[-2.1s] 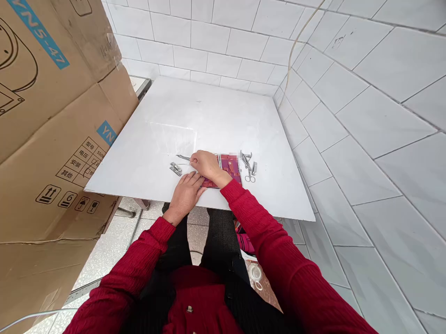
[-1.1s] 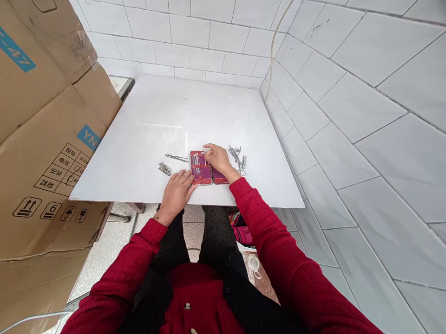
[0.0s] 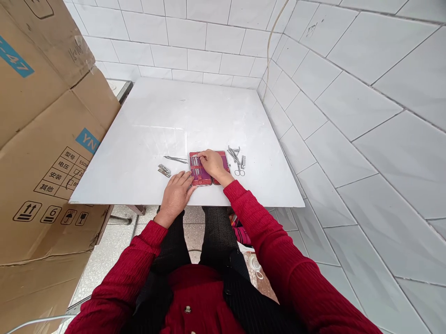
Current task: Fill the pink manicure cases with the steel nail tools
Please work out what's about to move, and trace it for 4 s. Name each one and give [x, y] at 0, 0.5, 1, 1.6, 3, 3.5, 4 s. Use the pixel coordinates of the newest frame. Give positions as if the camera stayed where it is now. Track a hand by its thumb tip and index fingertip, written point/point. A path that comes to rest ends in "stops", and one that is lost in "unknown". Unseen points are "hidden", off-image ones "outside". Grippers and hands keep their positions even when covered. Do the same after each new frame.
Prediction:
slim steel cuticle pusher: [181, 159] [181, 159] [177, 160] [187, 159] [198, 158] [197, 161] hidden
right hand: [202, 157]/[196, 157] [189, 158]/[187, 162] [179, 159]/[179, 162] [187, 158]/[183, 153] [207, 153]/[198, 155] [205, 156]/[199, 155] [181, 161]/[181, 164]

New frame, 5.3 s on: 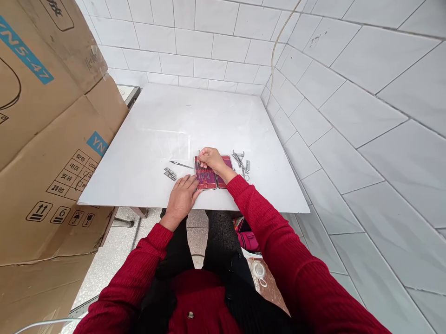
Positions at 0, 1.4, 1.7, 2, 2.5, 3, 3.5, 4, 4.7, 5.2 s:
short flat steel nail tool: [200, 158] [212, 158] [210, 162] [209, 162] [210, 161] [210, 161] [209, 161] [208, 162] [207, 166] [207, 166]
right hand: [197, 159]/[200, 157] [210, 155]/[208, 148] [211, 154]/[211, 148] [211, 153]/[212, 149] [209, 154]/[208, 149] [209, 154]/[207, 149] [210, 154]/[208, 150] [213, 155]/[206, 155] [214, 159]/[206, 159] [213, 159]/[206, 158]

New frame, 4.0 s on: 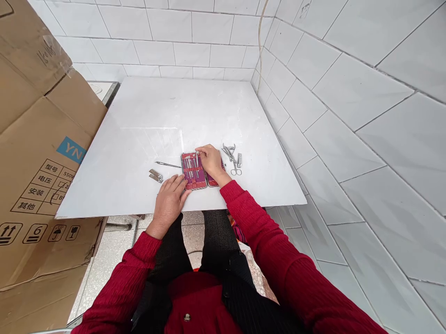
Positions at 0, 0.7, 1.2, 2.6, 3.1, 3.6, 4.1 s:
long pointed steel nail file: [168, 164] [168, 164] [168, 164] [165, 172] [165, 172] [164, 173] hidden
right hand: [201, 152]/[193, 152] [202, 156]/[194, 157] [200, 156]/[193, 156] [173, 169]/[171, 169] [173, 171]/[170, 172] [171, 170]/[169, 170] [172, 173]/[170, 175]

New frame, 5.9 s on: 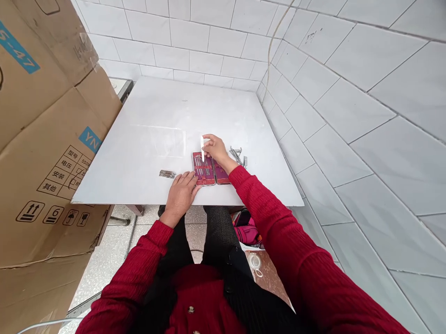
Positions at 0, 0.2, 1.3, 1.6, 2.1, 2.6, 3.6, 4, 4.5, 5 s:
long pointed steel nail file: hidden [211, 155] [211, 154] [211, 156] [212, 159] [211, 161] stops

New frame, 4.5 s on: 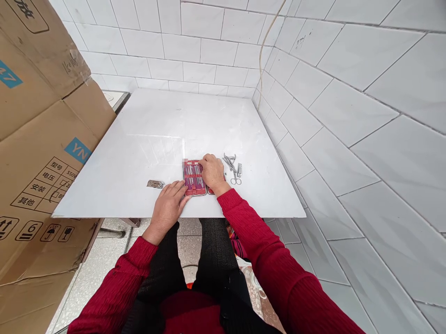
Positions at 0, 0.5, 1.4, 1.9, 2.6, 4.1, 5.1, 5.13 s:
steel nail clipper: [156, 182] [156, 182] [156, 182] [156, 182] [152, 182] [193, 192] [189, 193] [190, 193]
left hand: [190, 196]/[189, 188] [189, 197]/[189, 188] [190, 197]/[190, 188] [188, 198]/[189, 192] [186, 198]/[185, 196] [189, 197]/[190, 189] stops
right hand: [205, 166]/[198, 166] [203, 167]/[196, 168] [204, 166]/[195, 164] [166, 181]/[164, 184] [158, 187]/[157, 186] [202, 191]/[201, 190] [184, 182]/[184, 184] [180, 181]/[180, 182]

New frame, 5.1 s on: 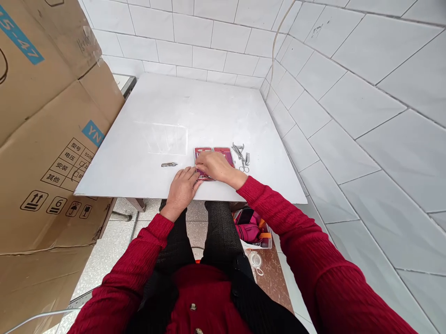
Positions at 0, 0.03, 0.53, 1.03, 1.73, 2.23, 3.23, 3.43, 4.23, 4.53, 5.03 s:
steel nail clipper: [169, 164] [169, 164] [173, 161] [177, 159] [211, 166] [206, 173] stops

